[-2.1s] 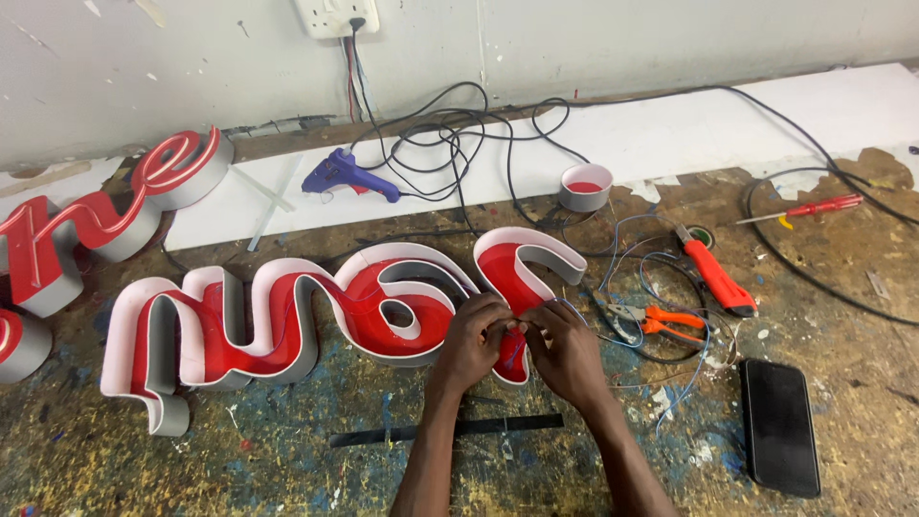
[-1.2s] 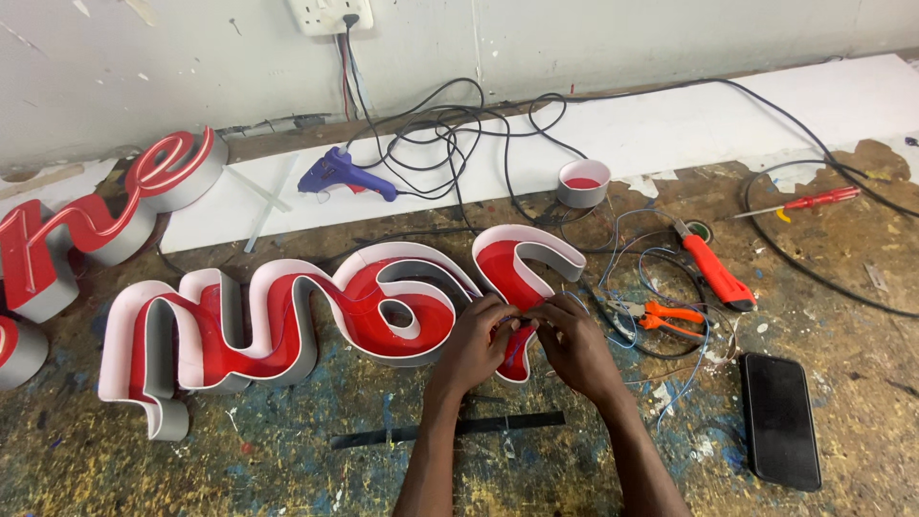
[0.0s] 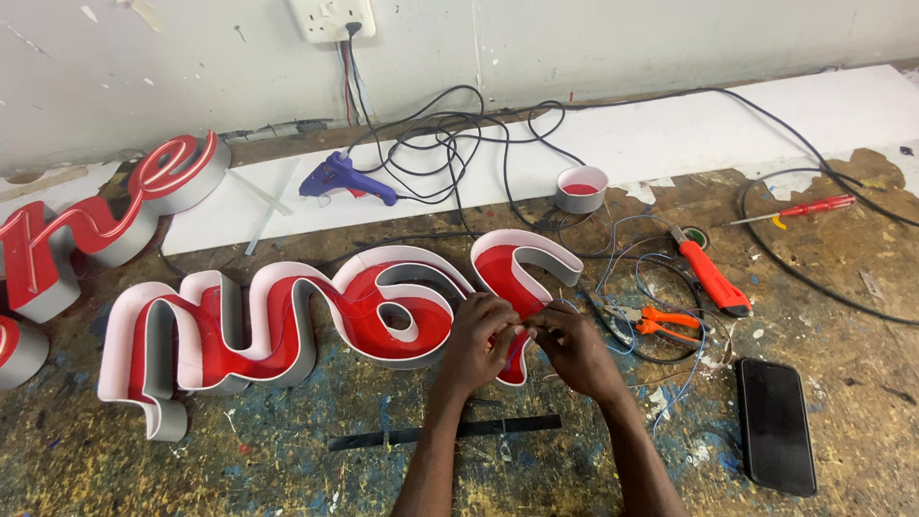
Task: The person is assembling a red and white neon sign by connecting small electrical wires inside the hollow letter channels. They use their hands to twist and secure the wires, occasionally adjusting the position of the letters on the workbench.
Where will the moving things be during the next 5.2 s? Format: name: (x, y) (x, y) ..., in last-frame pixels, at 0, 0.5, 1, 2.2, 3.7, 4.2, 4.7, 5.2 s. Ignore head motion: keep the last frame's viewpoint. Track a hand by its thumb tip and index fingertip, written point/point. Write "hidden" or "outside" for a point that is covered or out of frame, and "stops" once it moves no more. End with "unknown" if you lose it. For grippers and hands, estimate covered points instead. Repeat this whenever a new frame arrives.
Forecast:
left hand: (519, 320)/(521, 327) (515, 321)/(508, 314) (518, 322)/(506, 311) (513, 321)/(521, 307) (513, 321)/(517, 329) (510, 342)/(514, 337) (519, 321)/(529, 334) (517, 316)/(521, 321)

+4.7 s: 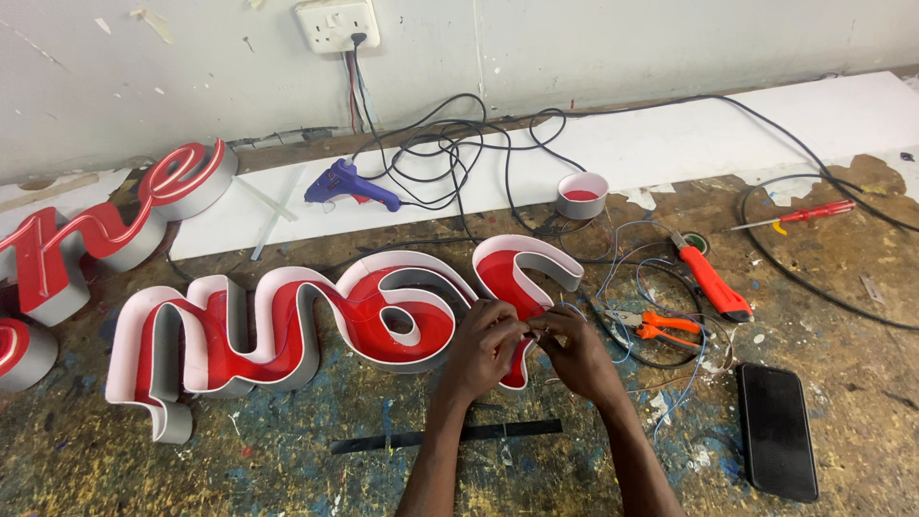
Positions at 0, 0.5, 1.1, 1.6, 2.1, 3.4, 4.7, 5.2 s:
small piece of black tape: (530, 335) (524, 320) (518, 317) (523, 313) hidden hidden (520, 338) hidden
left hand: (519, 323)/(528, 336) (516, 318)/(521, 323) (517, 326)/(514, 310) (512, 319)/(507, 301) (514, 318)/(525, 322) (522, 330)/(522, 330) (497, 340)/(516, 321) (520, 326)/(518, 337)

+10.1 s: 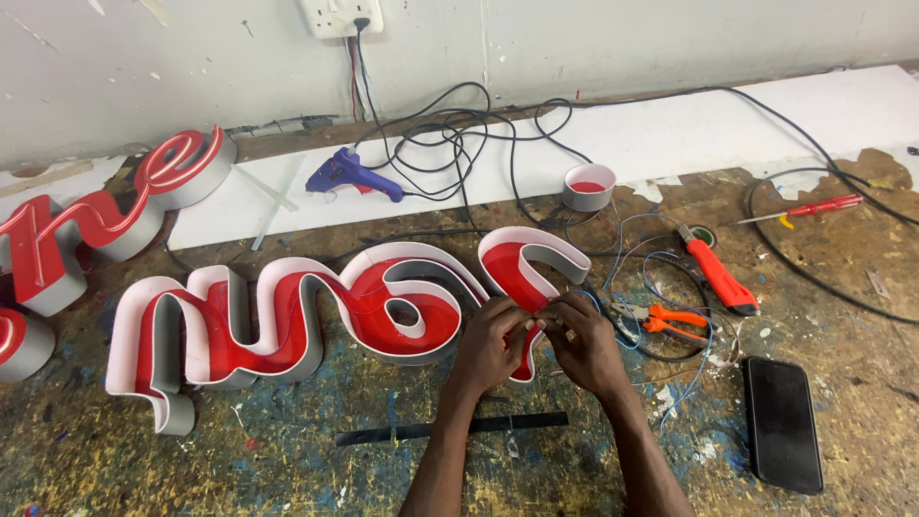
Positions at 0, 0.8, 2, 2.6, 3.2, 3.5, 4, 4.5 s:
bunch of thin blue wires: (536, 322) (550, 320) (583, 357) (588, 347) (580, 346) (572, 344) (579, 345) (576, 362)
left hand: (531, 315)/(538, 321) (533, 318)/(540, 326) (532, 348)/(536, 336) (567, 417)/(566, 411) (562, 414)/(566, 412) (562, 415)/(573, 408) (562, 415)/(561, 420) (559, 407)/(573, 416)
right hand: (542, 317)/(534, 318) (547, 313)/(541, 317) (582, 344)/(565, 329) (604, 340)/(593, 333) (595, 342)/(584, 332) (598, 344)/(582, 334) (594, 342)/(581, 335) (584, 348)/(576, 333)

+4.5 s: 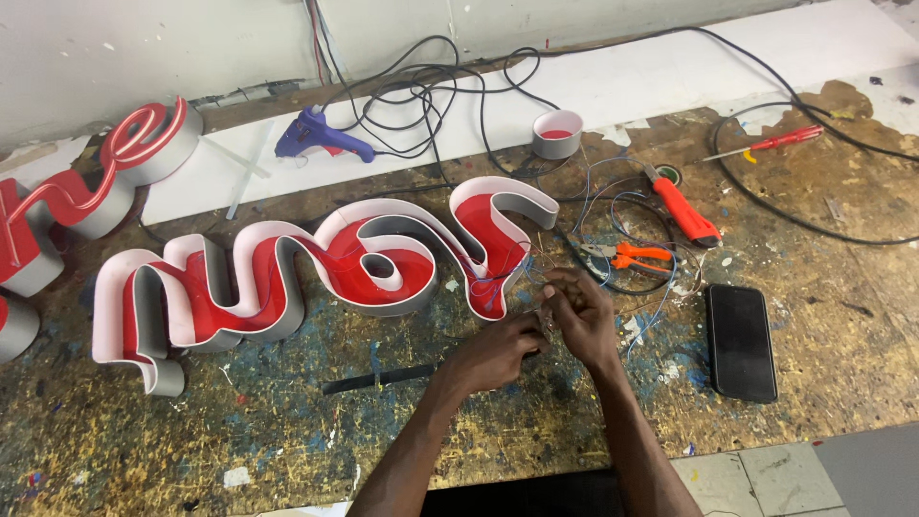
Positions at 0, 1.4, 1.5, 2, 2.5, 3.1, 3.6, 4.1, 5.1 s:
red and white hollow script letters: (326, 271) (320, 274) (321, 271) (324, 273) (327, 275) (328, 280) (327, 279) (338, 285) (366, 335)
bunch of thin blue wires: (524, 276) (487, 292) stops
left hand: (532, 343)/(545, 351) (490, 285)/(494, 267) (496, 282)/(501, 265) (491, 270)/(496, 250) (371, 243)/(361, 221) (365, 251)/(359, 227) (388, 298)/(378, 254) (401, 332)/(393, 257) (439, 283)/(430, 251)
right hand: (553, 286)/(545, 273) (498, 331)/(484, 314) (502, 329)/(490, 315) (497, 330)/(491, 322) (499, 332)/(493, 313) (474, 271)/(460, 265) (468, 283)/(460, 282) (484, 280)/(472, 270) (558, 279)/(547, 265)

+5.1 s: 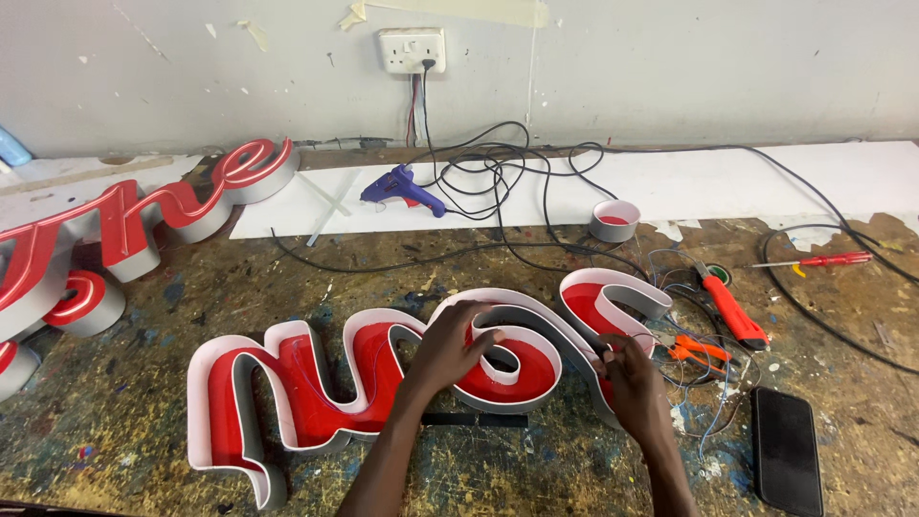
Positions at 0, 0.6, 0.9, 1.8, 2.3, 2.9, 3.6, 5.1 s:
bunch of thin blue wires: (652, 368) (646, 357) (660, 351) (656, 340) (621, 331) (545, 308) (529, 304) (484, 283)
left hand: (501, 336)/(494, 306) (607, 376)/(601, 364) (617, 376)/(608, 371) (572, 329)/(575, 331) (538, 305)/(544, 307) (493, 309)/(498, 303) (493, 312)/(494, 306) (487, 314)/(498, 306)
right hand: (609, 354)/(599, 339) (649, 355)/(640, 338) (643, 351)/(634, 336) (659, 352)/(647, 336) (612, 346)/(612, 323) (550, 327)/(543, 308) (563, 322)/(555, 312) (501, 322)/(499, 313)

